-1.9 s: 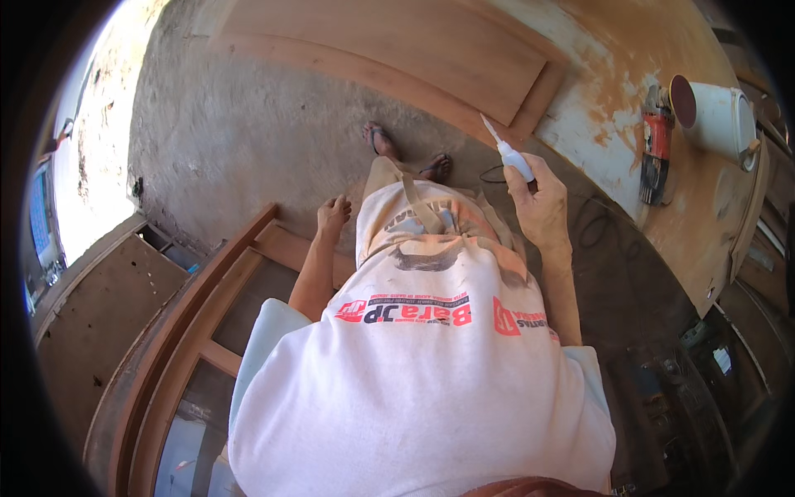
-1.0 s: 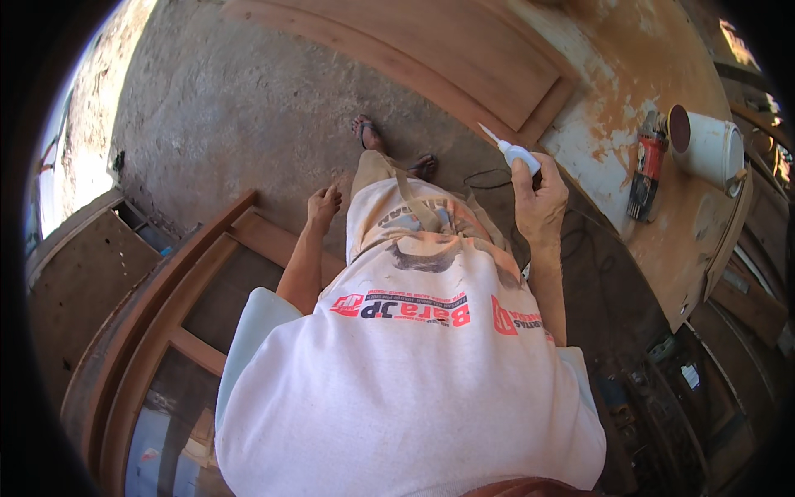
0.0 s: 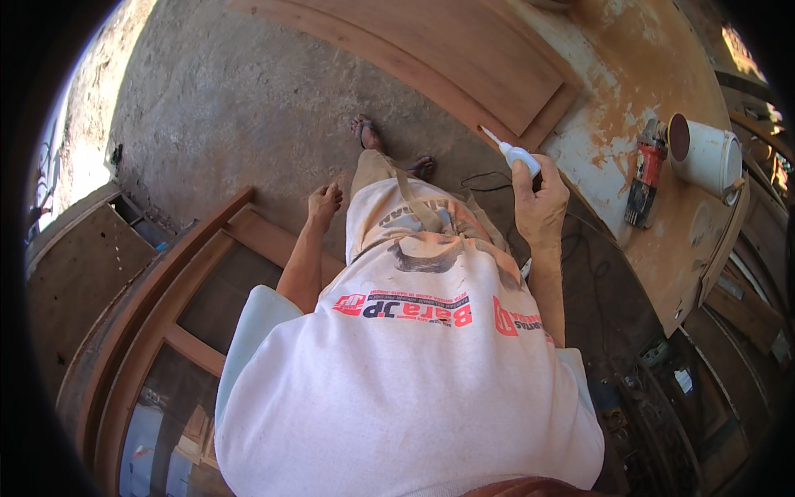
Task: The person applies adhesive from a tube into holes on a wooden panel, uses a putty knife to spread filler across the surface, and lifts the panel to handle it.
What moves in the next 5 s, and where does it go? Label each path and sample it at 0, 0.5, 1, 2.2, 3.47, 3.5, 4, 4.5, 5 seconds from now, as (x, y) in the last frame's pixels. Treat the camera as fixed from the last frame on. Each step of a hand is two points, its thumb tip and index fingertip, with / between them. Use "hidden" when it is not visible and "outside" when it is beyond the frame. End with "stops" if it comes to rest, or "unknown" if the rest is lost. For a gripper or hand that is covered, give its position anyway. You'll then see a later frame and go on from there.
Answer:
small white glue bottle with long nozzle: (518, 158) (518, 157) (521, 146) (470, 102) (468, 99) (468, 98) (470, 101) (470, 100) (446, 74)
left hand: (334, 182)/(338, 188) (334, 183)/(338, 188) (332, 173)/(336, 176) (314, 181)/(319, 185) (336, 144)/(333, 144) (333, 147)/(330, 147) (318, 179)/(320, 186) stops
right hand: (519, 162)/(525, 161) (521, 160)/(525, 159) (537, 148)/(525, 150) (482, 106)/(481, 93) (473, 104)/(478, 101) (473, 104)/(478, 101) (474, 104)/(480, 102) (473, 102)/(480, 101) (453, 76)/(458, 77)

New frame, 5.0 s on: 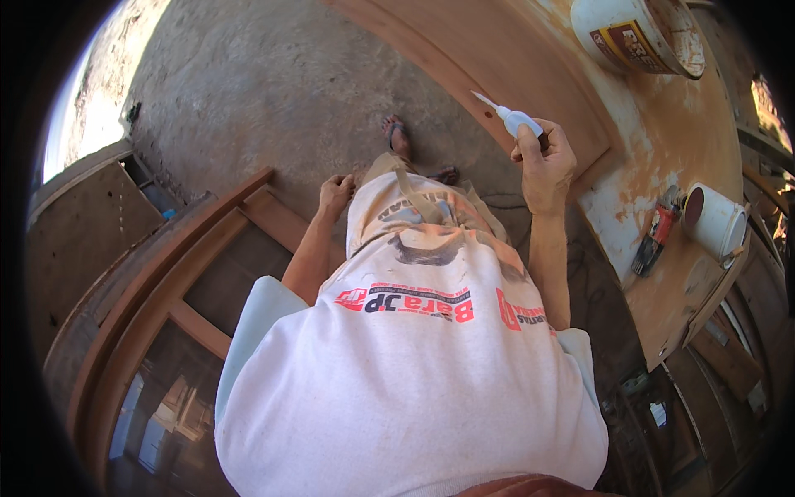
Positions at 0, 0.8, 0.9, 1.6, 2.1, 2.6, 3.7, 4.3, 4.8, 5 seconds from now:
small white glue bottle with long nozzle: (515, 122) (490, 81) (491, 82) (482, 80) (482, 80) (482, 79) (442, 32) (443, 32) (446, 34) (451, 35)
left hand: (350, 175)/(351, 180) (345, 190)/(346, 194) (345, 190)/(345, 195) (344, 181)/(347, 185) (344, 182)/(347, 187) (344, 180)/(347, 186) (337, 171)/(340, 177) (339, 170)/(342, 176) (342, 169)/(345, 174) (346, 174)/(349, 180)
right hand: (523, 127)/(524, 125) (498, 83)/(499, 83) (497, 83)/(499, 83) (487, 82)/(490, 81) (486, 82)/(490, 82) (487, 80)/(491, 80) (447, 30)/(451, 32) (448, 30)/(452, 33) (452, 32)/(454, 34) (459, 33)/(460, 34)

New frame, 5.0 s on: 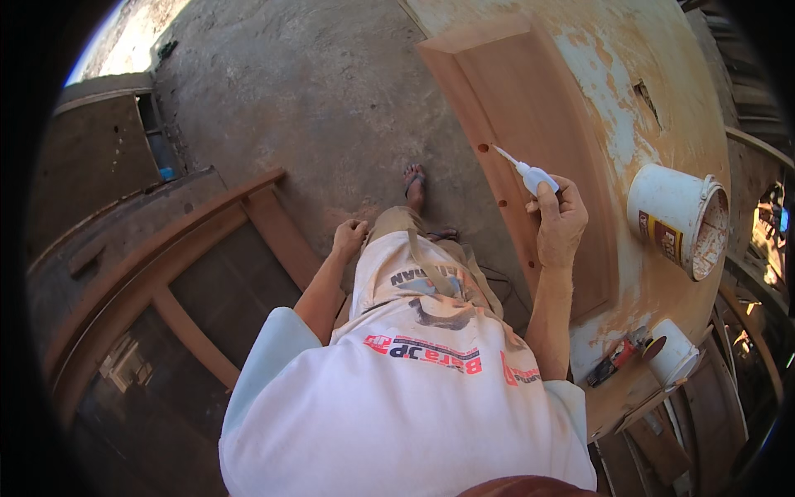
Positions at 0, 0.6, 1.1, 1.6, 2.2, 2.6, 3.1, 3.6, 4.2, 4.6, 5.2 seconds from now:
small white glue bottle with long nozzle: (534, 179) (527, 162) (506, 120) (504, 118) (502, 117) (502, 116) (504, 118) (504, 118) (503, 115) (505, 115) (555, 230)
right hand: (543, 184)/(541, 179) (537, 166)/(536, 158) (514, 124)/(514, 119) (509, 122)/(512, 119) (508, 120)/(511, 118) (508, 119)/(511, 119) (509, 121)/(511, 118) (511, 121)/(511, 121) (511, 118)/(510, 118) (512, 117)/(512, 117) (552, 248)/(556, 231)

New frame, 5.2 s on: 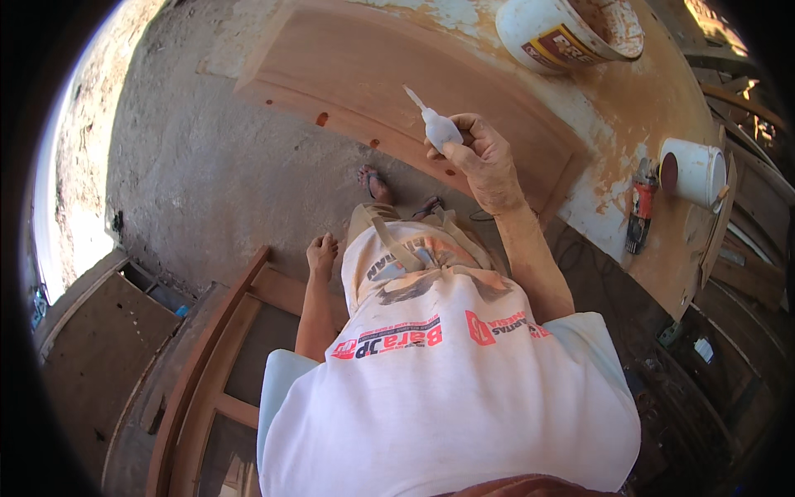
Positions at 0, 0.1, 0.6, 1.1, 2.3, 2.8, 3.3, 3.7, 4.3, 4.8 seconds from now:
small white glue bottle with long nozzle: (439, 128) (472, 152) (555, 225) (574, 231) (583, 260) (582, 263) (559, 254) (537, 247) (541, 237) (519, 237)
left hand: (329, 233)/(331, 236) (334, 231)/(334, 234) (366, 220)/(363, 224) (412, 220)/(404, 216) (579, 267)/(574, 257) (584, 267)/(578, 262) (561, 259)/(553, 253) (541, 254)/(530, 248) (549, 241)/(537, 239) (528, 239)/(517, 242)
right hand: (448, 146)/(443, 128) (475, 168)/(474, 152) (551, 236)/(554, 220) (571, 236)/(575, 227) (583, 276)/(584, 263) (597, 271)/(598, 261) (610, 266)/(607, 263) (591, 269)/(588, 267) (579, 275)/(578, 269) (577, 277)/(577, 272)

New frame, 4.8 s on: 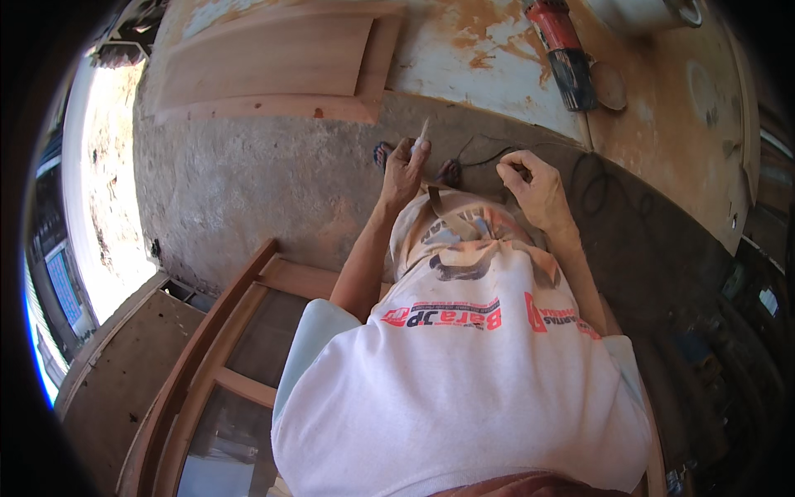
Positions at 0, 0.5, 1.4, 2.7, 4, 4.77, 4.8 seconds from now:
small white glue bottle with long nozzle: (419, 145) (444, 171) (447, 180) (435, 177) (459, 172) (417, 160) (417, 160)
left hand: (425, 142)/(426, 154) (445, 156)/(468, 171) (452, 163)/(477, 181) (439, 181)/(457, 181) (451, 175)/(466, 164) (443, 166)/(435, 145) (444, 167)/(436, 145)
right hand: (504, 169)/(507, 164) (508, 145)/(508, 135) (485, 136)/(490, 125) (515, 155)/(515, 143) (509, 170)/(510, 165) (549, 167)/(554, 161) (538, 169)/(543, 160)

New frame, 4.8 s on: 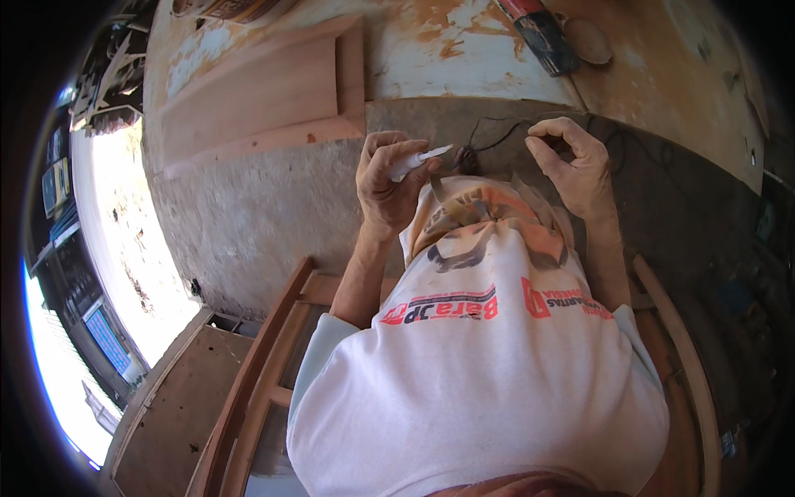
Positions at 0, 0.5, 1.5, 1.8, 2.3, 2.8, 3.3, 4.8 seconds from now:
small white glue bottle with long nozzle: (409, 163) (414, 176) (378, 145) (377, 121) (356, 98) outside outside outside
left hand: (437, 163)/(422, 145) (441, 180)/(432, 159) (406, 149)/(396, 132) (381, 128)/(395, 118) (372, 107)/(372, 93) outside outside (395, 182)/(402, 180)
right hand: (530, 143)/(534, 133) (473, 171)/(475, 163) (588, 141)/(593, 148) (613, 129)/(605, 129) (621, 121)/(623, 125) (622, 123)/(620, 131) (621, 125)/(616, 133) (603, 151)/(605, 155)

